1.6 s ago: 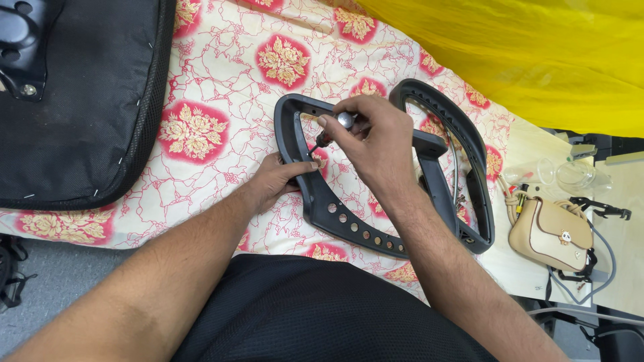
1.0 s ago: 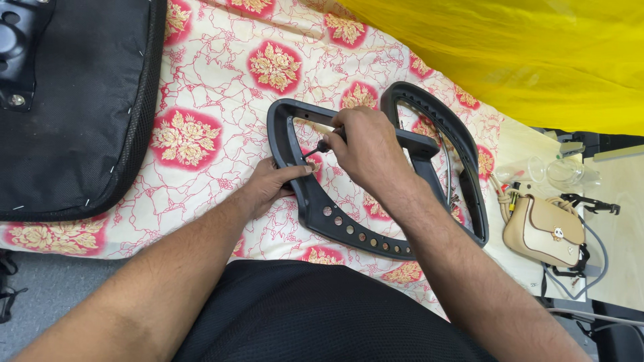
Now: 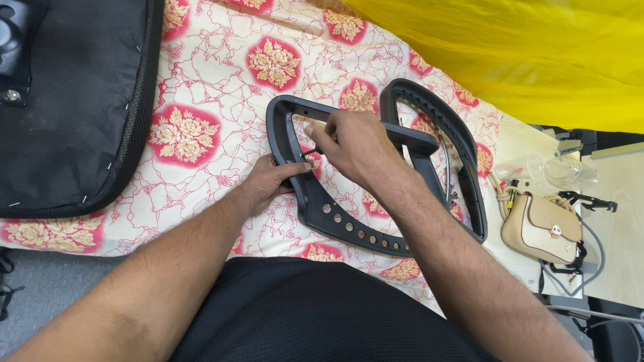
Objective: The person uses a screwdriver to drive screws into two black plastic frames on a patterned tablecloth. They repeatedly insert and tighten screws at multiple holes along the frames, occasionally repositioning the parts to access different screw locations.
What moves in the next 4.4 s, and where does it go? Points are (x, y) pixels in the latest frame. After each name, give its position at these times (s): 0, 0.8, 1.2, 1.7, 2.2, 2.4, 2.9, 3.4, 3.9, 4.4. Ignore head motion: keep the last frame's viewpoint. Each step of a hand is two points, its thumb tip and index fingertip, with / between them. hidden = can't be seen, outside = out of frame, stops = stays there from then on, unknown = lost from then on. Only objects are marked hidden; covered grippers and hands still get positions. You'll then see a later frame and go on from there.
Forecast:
black and red screwdriver: (324, 147) (327, 144) (327, 141) (326, 139) (325, 139) (325, 142) (328, 141) (321, 140) (324, 146) (347, 149)
right hand: (314, 133)/(334, 142) (327, 129)/(340, 124) (310, 141)/(324, 138) (310, 141)/(319, 132) (332, 136)/(324, 122) (319, 126)/(333, 130) (316, 142)/(328, 128) (319, 144)/(310, 128) (330, 143)/(320, 127) (354, 157)/(352, 141)

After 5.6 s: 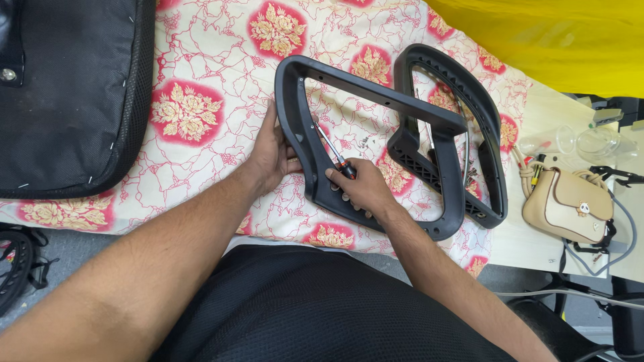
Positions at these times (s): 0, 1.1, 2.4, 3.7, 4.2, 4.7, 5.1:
black plastic armrest frame with holes: (362, 153) (390, 119) stops
black and red screwdriver: (340, 161) (371, 146) (353, 146) (332, 135) (324, 135) (311, 128) (310, 125)
left hand: (268, 99)/(314, 121) (288, 132)/(286, 123) (298, 150)/(308, 151) (294, 128)/(308, 149) (296, 129)/(309, 149) (297, 130)/(305, 154) (297, 130)/(306, 154)
right hand: (328, 173)/(337, 187) (364, 165)/(372, 155) (361, 157)/(357, 169) (330, 134)/(345, 110) (321, 134)/(330, 108) (301, 129)/(304, 87) (319, 121)/(310, 86)

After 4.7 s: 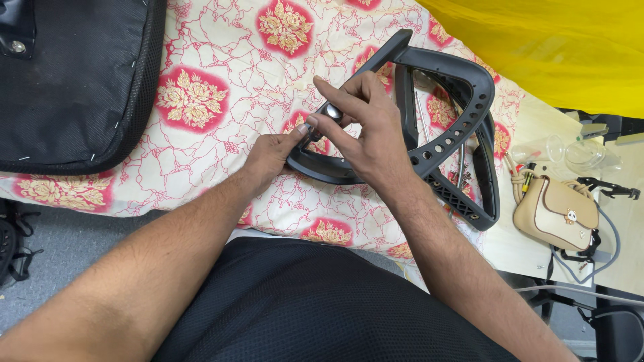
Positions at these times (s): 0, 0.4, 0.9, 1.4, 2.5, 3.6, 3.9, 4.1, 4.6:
black and red screwdriver: (320, 123) (320, 119) (316, 120) (310, 121) (307, 114) (316, 121) (318, 118) (321, 121) (315, 120)
right hand: (310, 123)/(315, 82) (328, 116)/(322, 81) (320, 115)/(317, 78) (315, 114)/(308, 89) (316, 105)/(306, 73) (326, 111)/(315, 90) (332, 111)/(325, 82) (323, 112)/(323, 85) (318, 117)/(316, 80)

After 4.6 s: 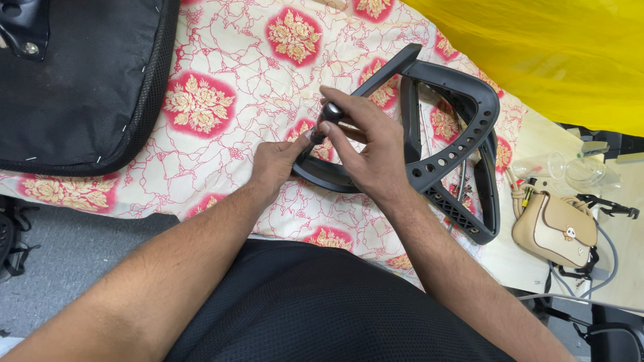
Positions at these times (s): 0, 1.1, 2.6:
black and red screwdriver: (322, 129) (391, 141) (374, 151)
right hand: (325, 126)/(324, 90) (409, 128)/(426, 101) (375, 144)/(392, 122)

